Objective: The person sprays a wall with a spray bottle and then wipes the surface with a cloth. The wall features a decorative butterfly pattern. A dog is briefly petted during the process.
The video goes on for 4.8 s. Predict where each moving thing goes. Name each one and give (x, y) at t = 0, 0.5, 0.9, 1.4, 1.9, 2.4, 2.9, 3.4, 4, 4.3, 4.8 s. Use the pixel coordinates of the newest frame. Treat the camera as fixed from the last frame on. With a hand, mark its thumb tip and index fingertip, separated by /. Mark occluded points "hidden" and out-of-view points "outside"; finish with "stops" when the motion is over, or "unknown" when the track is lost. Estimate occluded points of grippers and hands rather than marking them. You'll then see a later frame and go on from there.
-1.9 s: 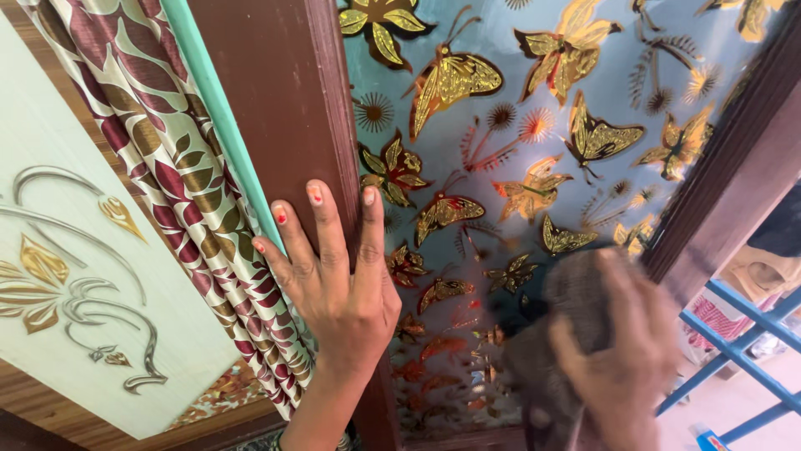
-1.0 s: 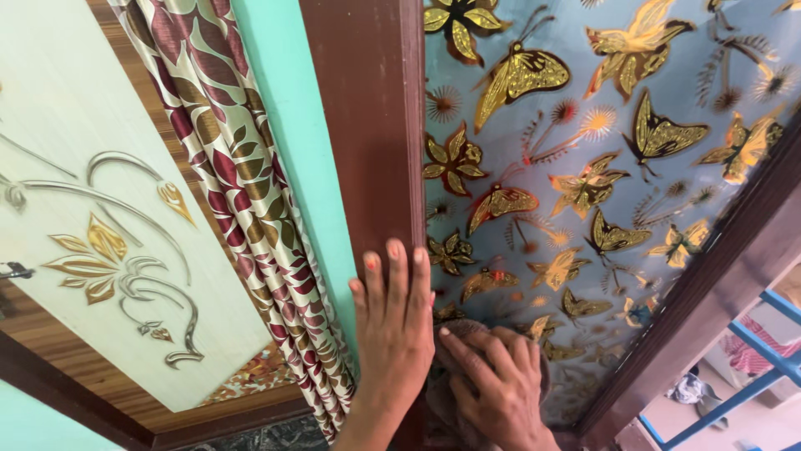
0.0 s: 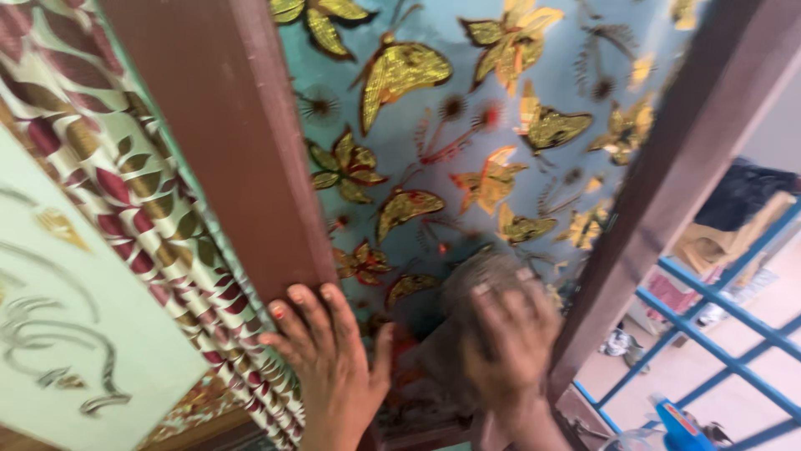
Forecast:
grey-brown cleaning cloth: (463, 319) (520, 334) (553, 297) (483, 363) (408, 401) (411, 385) (537, 325) (515, 384) (410, 428) (475, 397) (510, 400)
left hand: (386, 329)/(324, 290) (405, 331)/(330, 289) (405, 334)/(327, 291) (366, 333)/(332, 283) (371, 336)/(350, 292) (365, 342)/(354, 300) (364, 340)/(339, 304) (368, 342)/(344, 305) (363, 345)/(349, 306) (365, 345)/(347, 306) (365, 343)/(342, 309)
right hand: (470, 322)/(482, 292) (514, 320)/(554, 284) (556, 279)/(601, 239) (479, 366)/(487, 324) (405, 404)/(390, 377) (400, 381)/(393, 360) (545, 315)/(562, 281) (516, 380)/(529, 347) (399, 424)/(395, 408) (471, 396)/(472, 384) (510, 390)/(514, 364)

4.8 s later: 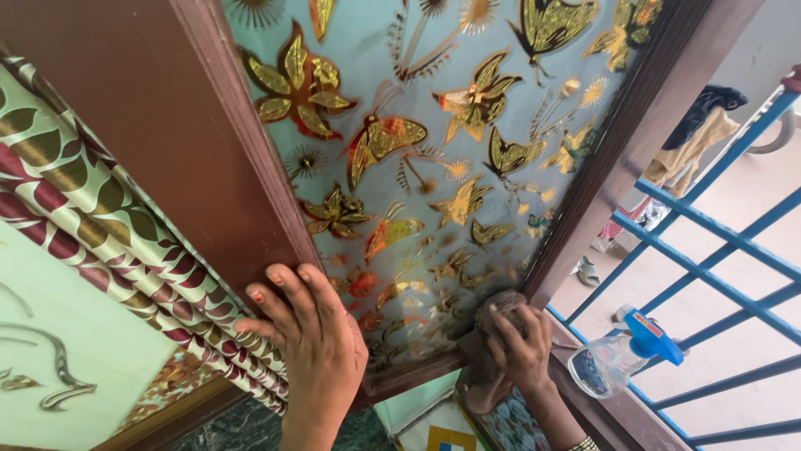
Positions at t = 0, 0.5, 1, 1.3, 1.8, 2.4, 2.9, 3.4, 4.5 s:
grey-brown cleaning cloth: (491, 345) (395, 375) (459, 371) (476, 360) (410, 382) (498, 338) (391, 350) (347, 314) (277, 292)
left hand: (336, 305)/(305, 270) (335, 303)/(308, 266) (334, 307)/(306, 272) (329, 303)/(306, 271) (328, 304)/(296, 267) (329, 307)/(298, 274) (328, 315)/(300, 277) (307, 328)/(286, 284) (226, 349)/(141, 268)
right hand: (489, 334)/(494, 309) (386, 384)/(373, 372) (451, 387)/(434, 365) (466, 369)/(450, 354) (406, 398)/(386, 381) (504, 319)/(509, 302) (396, 355)/(385, 328) (347, 308)/(339, 256) (263, 292)/(241, 262)

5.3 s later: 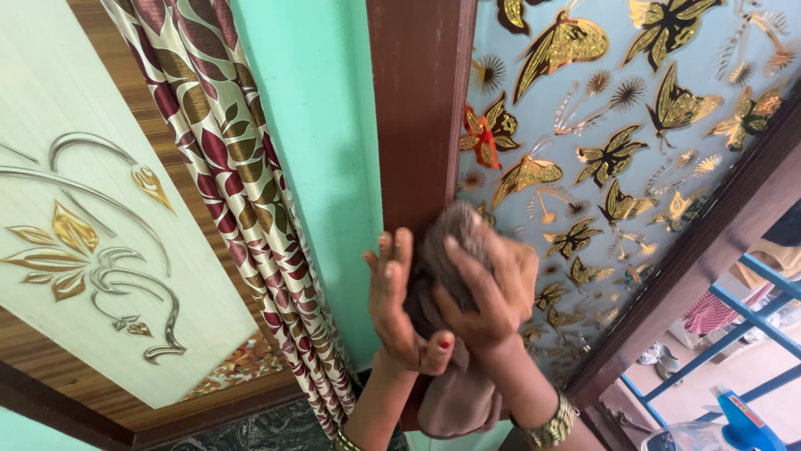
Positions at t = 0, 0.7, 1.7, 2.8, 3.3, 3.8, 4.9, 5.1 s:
grey-brown cleaning cloth: (453, 313) (490, 255) (475, 291) (532, 223) (551, 216) (653, 145) (715, 186) outside
left hand: (443, 331)/(390, 259) (427, 262)/(397, 225) (425, 298)/(394, 231) (432, 260)/(416, 221) (495, 252)/(453, 186) (631, 205)/(589, 97) (661, 195)/(732, 138) (793, 49)/outside
right hand: (439, 275)/(452, 244) (473, 187)/(483, 148) (464, 232)/(468, 205) (518, 200)/(523, 163) (515, 138)/(514, 98) (619, 9)/outside (776, 133)/outside outside

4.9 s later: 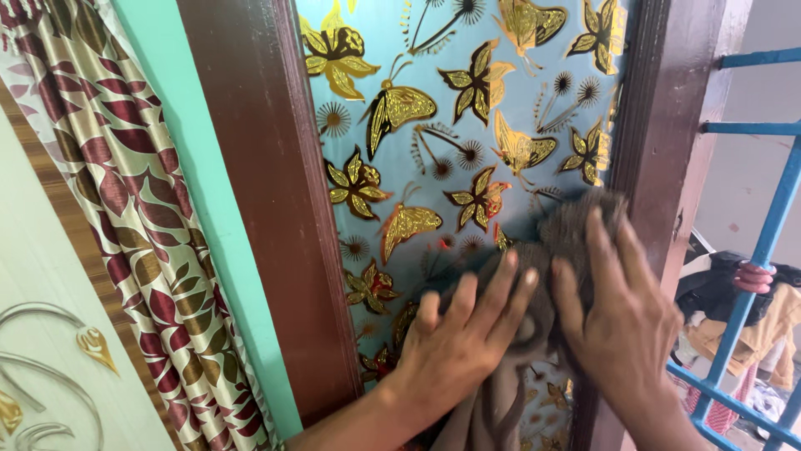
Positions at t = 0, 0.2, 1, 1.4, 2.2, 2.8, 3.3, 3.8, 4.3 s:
grey-brown cleaning cloth: (532, 307) (549, 255) (480, 292) (498, 205) (481, 129) (424, 234) (432, 183) (424, 71) (407, 31)
left hand: (500, 318)/(524, 274) (523, 223)/(541, 173) (467, 300)/(472, 286) (463, 185)/(482, 94) (432, 108)/outside (418, 255)/(405, 172) (445, 213)/(419, 86) (437, 107)/outside (411, 57)/outside
right hand: (559, 266)/(599, 212) (589, 158)/(632, 107) (433, 257)/(422, 233) (455, 81)/(459, 39) outside (376, 169)/(360, 119) (394, 102)/(382, 42) outside outside

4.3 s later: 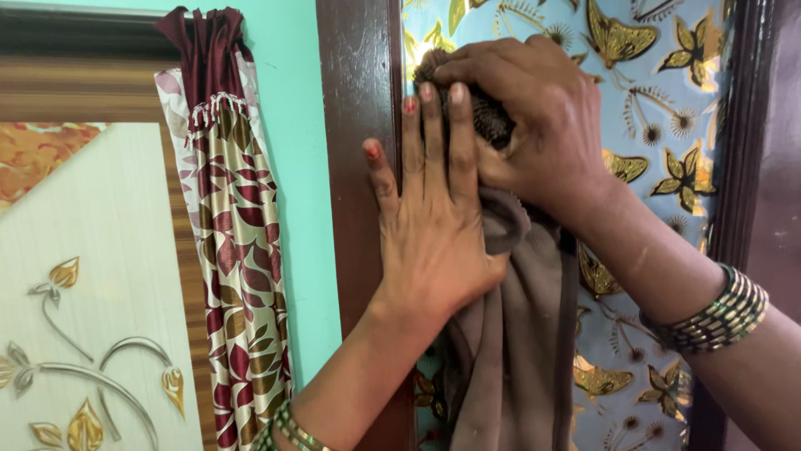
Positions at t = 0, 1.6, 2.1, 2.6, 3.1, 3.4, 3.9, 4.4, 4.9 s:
grey-brown cleaning cloth: (507, 251) (552, 233) (579, 173) (612, 222) (637, 232) (634, 276) (638, 378) (548, 421) outside
left hand: (507, 251)/(450, 111) (558, 242)/(562, 72) (575, 73)/outside (614, 172)/outside unknown
right hand: (451, 122)/(451, 86) (576, 97)/(563, 63) unknown

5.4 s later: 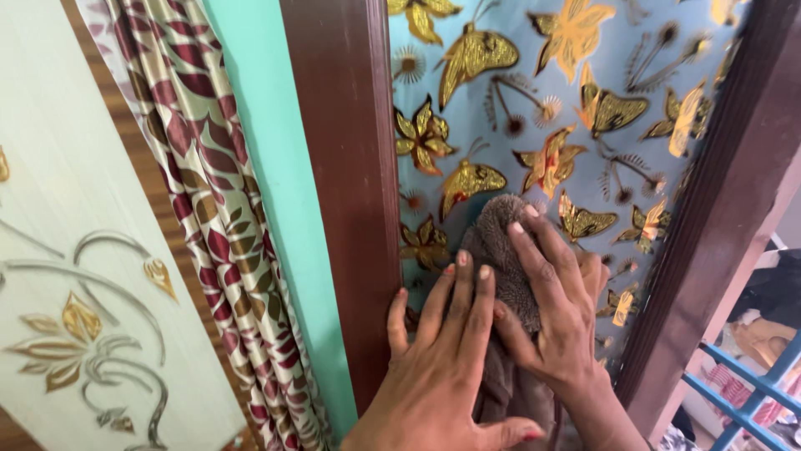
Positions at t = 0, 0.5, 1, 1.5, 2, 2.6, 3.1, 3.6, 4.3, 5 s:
grey-brown cleaning cloth: (507, 313) (525, 324) (460, 316) (477, 325) (489, 340) (450, 329) (570, 316) (558, 364) (428, 386) (430, 426)
left hand: (533, 417)/(480, 274) (551, 400)/(537, 265) (436, 317)/(433, 270) (468, 335)/(479, 298) (486, 370)/(489, 325) (463, 356)/(447, 308) (563, 337)/(580, 298) (551, 393)/(566, 350) (430, 431)/(417, 372) (429, 443)/(391, 389)
right hand: (494, 296)/(519, 224) (540, 320)/(581, 260) (463, 329)/(488, 280) (491, 345)/(500, 302) (510, 368)/(509, 327) (481, 356)/(469, 314) (587, 335)/(595, 300) (574, 388)/(581, 355) (445, 412)/(449, 349) (434, 420)/(425, 369)

